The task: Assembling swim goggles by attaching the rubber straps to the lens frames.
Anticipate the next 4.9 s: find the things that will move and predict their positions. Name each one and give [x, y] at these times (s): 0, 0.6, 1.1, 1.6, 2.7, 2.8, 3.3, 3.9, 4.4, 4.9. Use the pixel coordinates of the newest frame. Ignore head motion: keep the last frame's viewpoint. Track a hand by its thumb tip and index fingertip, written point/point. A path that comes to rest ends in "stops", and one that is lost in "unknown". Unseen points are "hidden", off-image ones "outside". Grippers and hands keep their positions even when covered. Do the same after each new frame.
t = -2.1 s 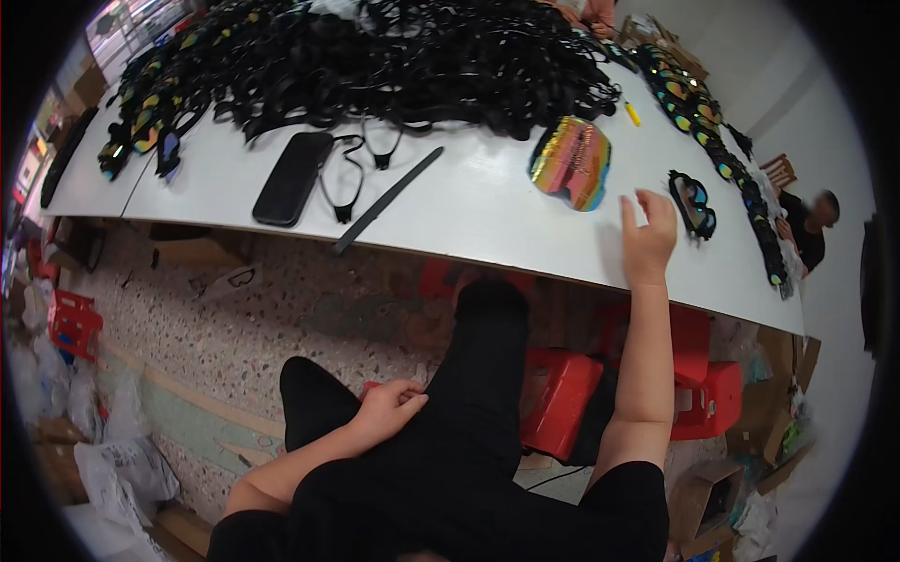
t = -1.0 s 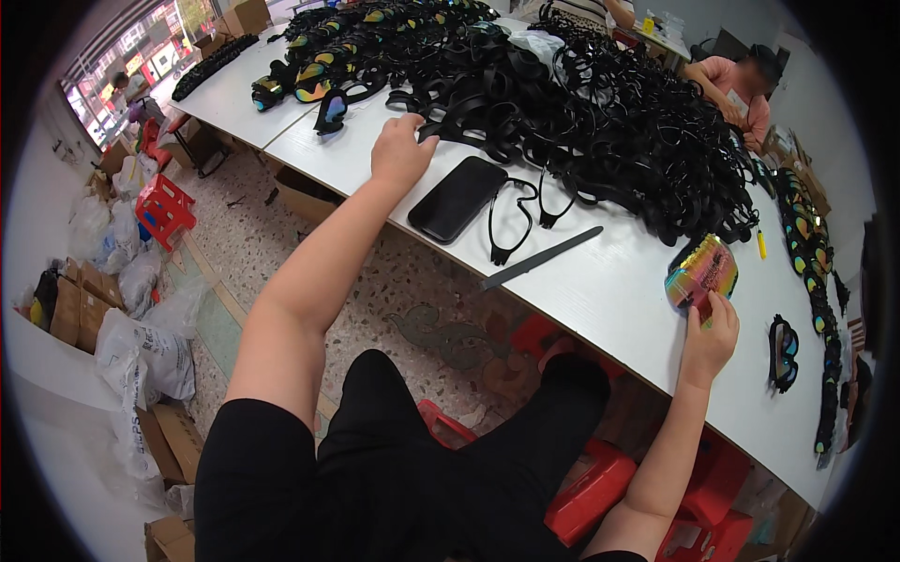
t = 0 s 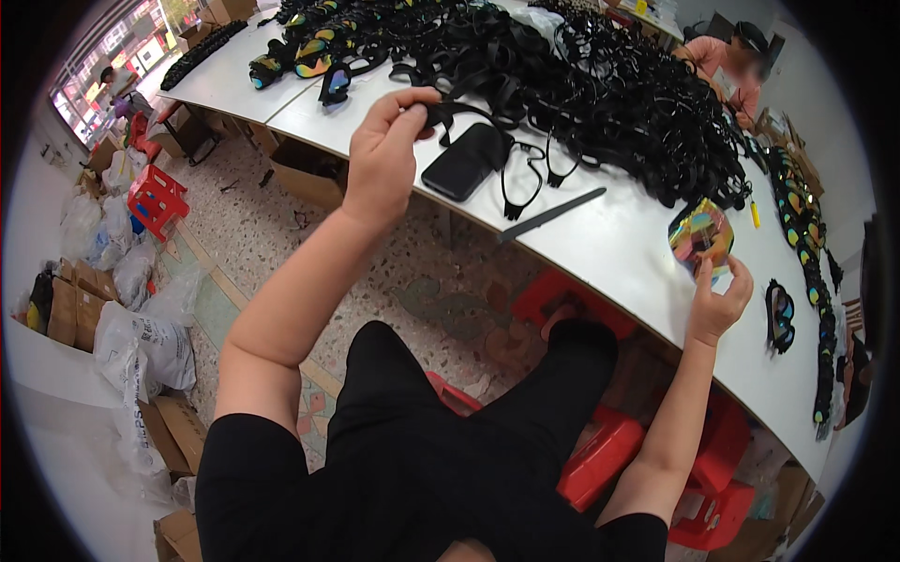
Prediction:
black rubber goggle gasket: [467, 126] [507, 342] [510, 362] [518, 367] [506, 359] [506, 359] [509, 360] [505, 381] [502, 392] [497, 397]
rainbow mirrored goggle lens: [702, 239] [560, 389] [546, 399] [550, 396] [529, 373] [529, 373] [527, 372] [526, 400] [557, 388] [556, 387]
left hand: [418, 106]/[434, 94] [484, 289]/[503, 285] [489, 320]/[504, 308] [491, 344]/[511, 328] [506, 337]/[508, 331] [505, 336]/[507, 332] [506, 335]/[509, 336] [509, 350]/[511, 351] [506, 375]/[514, 361] [506, 377]/[512, 374]
right hand: [709, 259]/[730, 258] [571, 392]/[545, 369] [552, 404]/[552, 379] [548, 404]/[560, 379] [526, 391]/[550, 376] [526, 391]/[550, 376] [524, 389]/[549, 374] [534, 409]/[538, 375] [569, 388]/[545, 372] [572, 385]/[543, 372]

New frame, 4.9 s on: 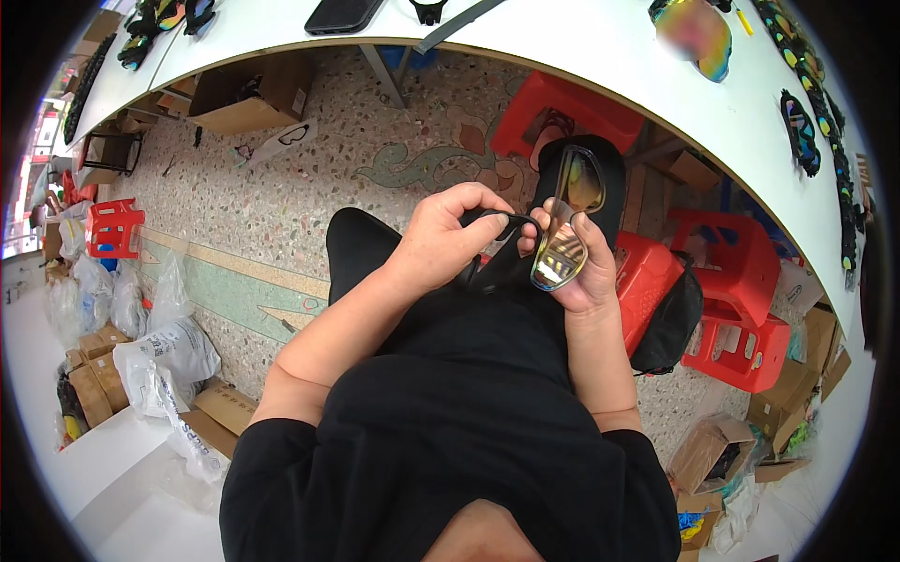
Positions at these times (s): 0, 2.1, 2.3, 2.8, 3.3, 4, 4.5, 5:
rainbow mirrored goggle lens: [567, 221] [548, 222] [551, 220] [559, 219] [554, 222] [562, 210] stops
left hand: [500, 221]/[506, 215] [489, 192]/[496, 186] [484, 186]/[492, 184] [492, 188]/[509, 188] [499, 222]/[510, 213] [493, 219]/[509, 215] [486, 219]/[509, 212] [478, 209]/[498, 198]
right hand: [586, 214]/[545, 205] [562, 214]/[525, 208] [563, 214]/[530, 207] [572, 213]/[537, 208] [570, 216]/[535, 211] [578, 208]/[546, 204] stops

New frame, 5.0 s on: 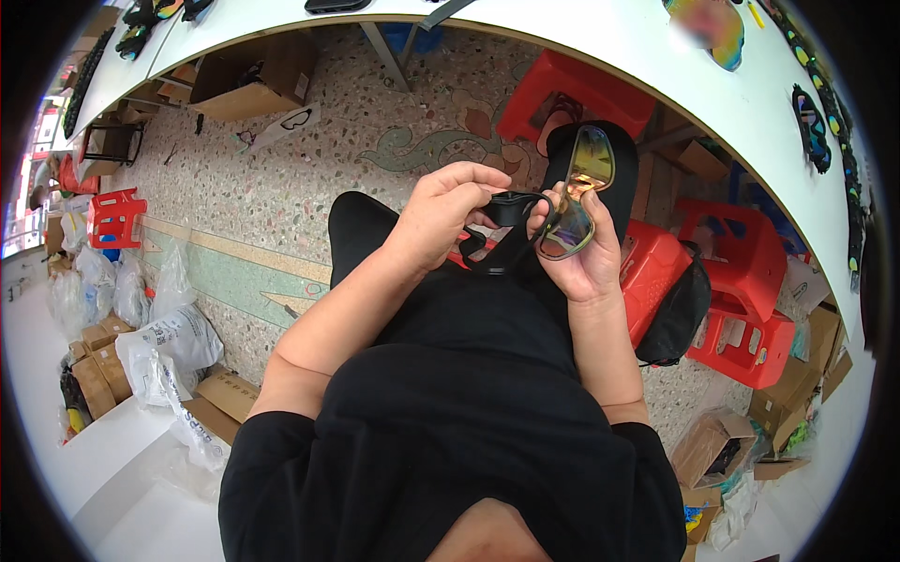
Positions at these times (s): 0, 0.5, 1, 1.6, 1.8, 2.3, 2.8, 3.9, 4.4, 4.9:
black rubber goggle gasket: [505, 232] [506, 230] [519, 217] [501, 184] [502, 180] [516, 191] [511, 193] [516, 207] [498, 221] [492, 221]
rainbow mirrored goggle lens: [578, 192] [583, 193] [582, 209] [551, 196] [528, 210] [536, 204] hidden [526, 216] [514, 223] [508, 224]
left hand: [485, 191]/[506, 181] [467, 191]/[492, 167] [462, 165]/[462, 159] [490, 149]/[494, 157] [487, 143]/[497, 150] [496, 152]/[506, 162] [491, 154]/[500, 161] [488, 211]/[503, 172] [501, 256]/[520, 183] [495, 266]/[519, 193]
right hand: [593, 191]/[560, 184] [598, 194]/[570, 185] [599, 209]/[563, 193] [548, 224]/[567, 197] [535, 234]/[558, 208] [539, 227]/[568, 205] unknown

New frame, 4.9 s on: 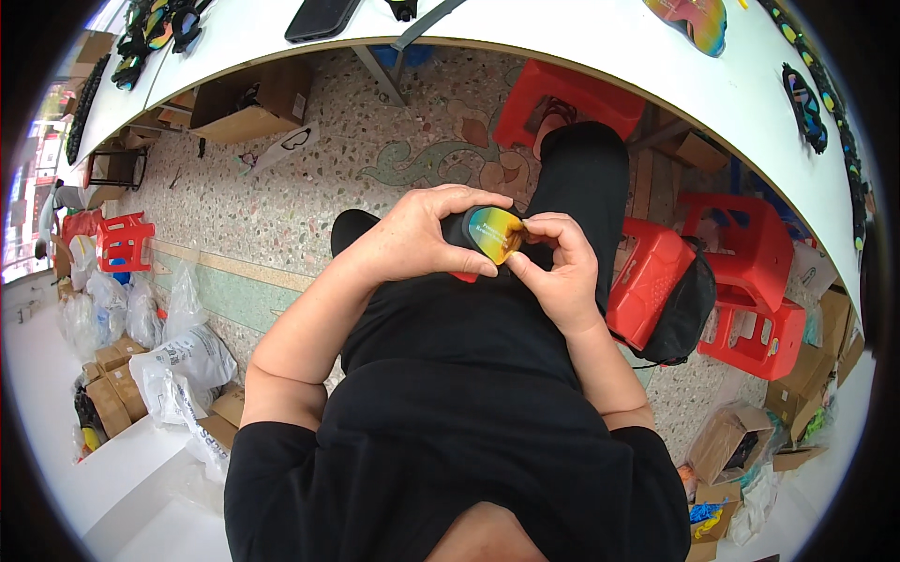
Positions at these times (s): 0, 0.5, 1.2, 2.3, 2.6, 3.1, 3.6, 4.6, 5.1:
black rubber goggle gasket: [482, 233] [484, 233] [482, 237] [487, 240] [489, 240] [490, 245] [492, 250] [484, 243] [486, 243]
left hand: [487, 278]/[507, 203] [490, 274]/[507, 201] [489, 279]/[504, 209] [474, 275]/[488, 200] [474, 273]/[492, 203] [480, 283]/[492, 213] [476, 287]/[498, 221] [471, 262]/[480, 198] [479, 265]/[490, 202]
right hand: [509, 254]/[526, 227] [510, 254]/[525, 226] [506, 258]/[521, 230] [498, 288]/[523, 220] [495, 288]/[518, 228] [492, 293]/[517, 231] [520, 255]/[511, 212] [496, 293]/[515, 226] [501, 280]/[510, 222]

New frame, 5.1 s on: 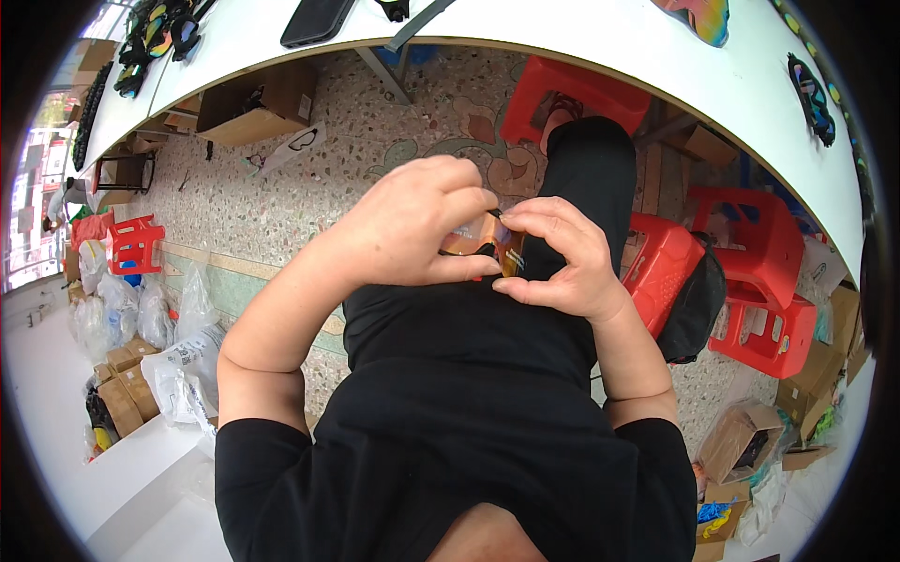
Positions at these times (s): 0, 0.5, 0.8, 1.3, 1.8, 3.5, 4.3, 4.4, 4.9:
black rubber goggle gasket: [488, 243] [501, 241] [487, 236] [484, 241] [490, 231] [513, 237] [518, 233] [518, 233] [513, 253]
rainbow mirrored goggle lens: [491, 239] [505, 240] [490, 234] [487, 240] [491, 224] [514, 230] [518, 228] [517, 227] [514, 247]
left hand: [481, 266]/[491, 202] [494, 255]/[494, 206] [471, 238]/[471, 200] [470, 243]/[467, 208] [465, 223]/[462, 191] [525, 267]/[484, 213] [531, 271]/[489, 207] [528, 267]/[488, 207] [497, 254]/[490, 226]
right hand: [504, 281]/[512, 222] [572, 208]/[516, 207] [583, 231]/[535, 219] [558, 233]/[525, 221] [586, 247]/[544, 223] [522, 250]/[526, 227] [522, 233]/[525, 219] [521, 235]/[519, 226] [530, 286]/[545, 225]

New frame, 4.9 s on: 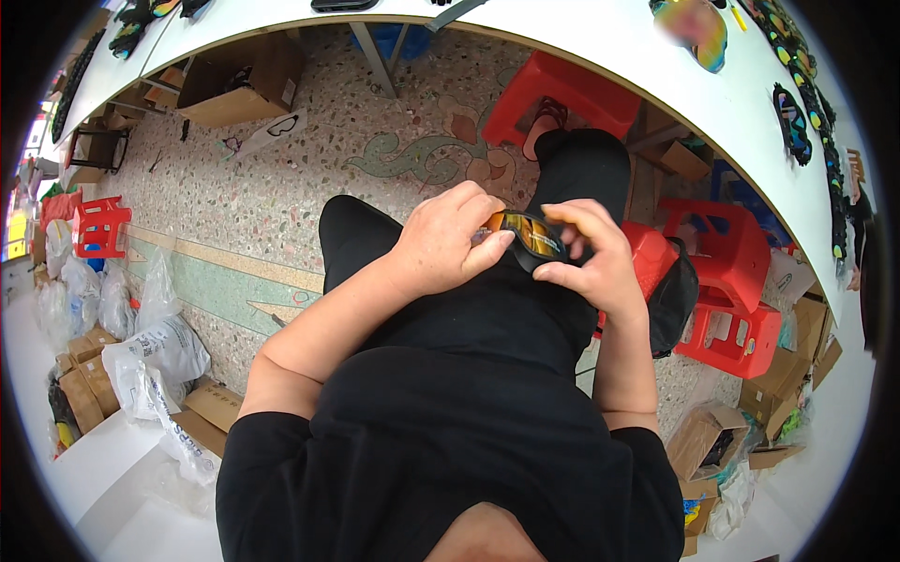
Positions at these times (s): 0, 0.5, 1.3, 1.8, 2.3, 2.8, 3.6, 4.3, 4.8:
black rubber goggle gasket: [517, 237] [512, 232] [482, 204] [441, 200] [432, 203] [410, 201] [496, 208] [502, 183] [511, 185]
rainbow mirrored goggle lens: [519, 232] [514, 229] [488, 197] [447, 192] [444, 194] [417, 190] [511, 206] [515, 175] [524, 180]
thin black plastic goggle frame: outside outside outside outside outside outside [512, 201] [512, 182] [520, 188]
left hand: [502, 238]/[495, 211] [508, 250]/[498, 208] [463, 210]/[463, 186] [460, 205]/[467, 186] [463, 212]/[462, 194] [436, 211]/[436, 187] [523, 244]/[526, 214] [530, 192]/[535, 186] [537, 204]/[538, 186]
right hand: [533, 270]/[549, 213] [514, 241]/[531, 214] [493, 234]/[510, 204] [449, 242]/[471, 191] outside outside [532, 204]/[536, 178] [539, 219]/[526, 207] [542, 213]/[543, 201]

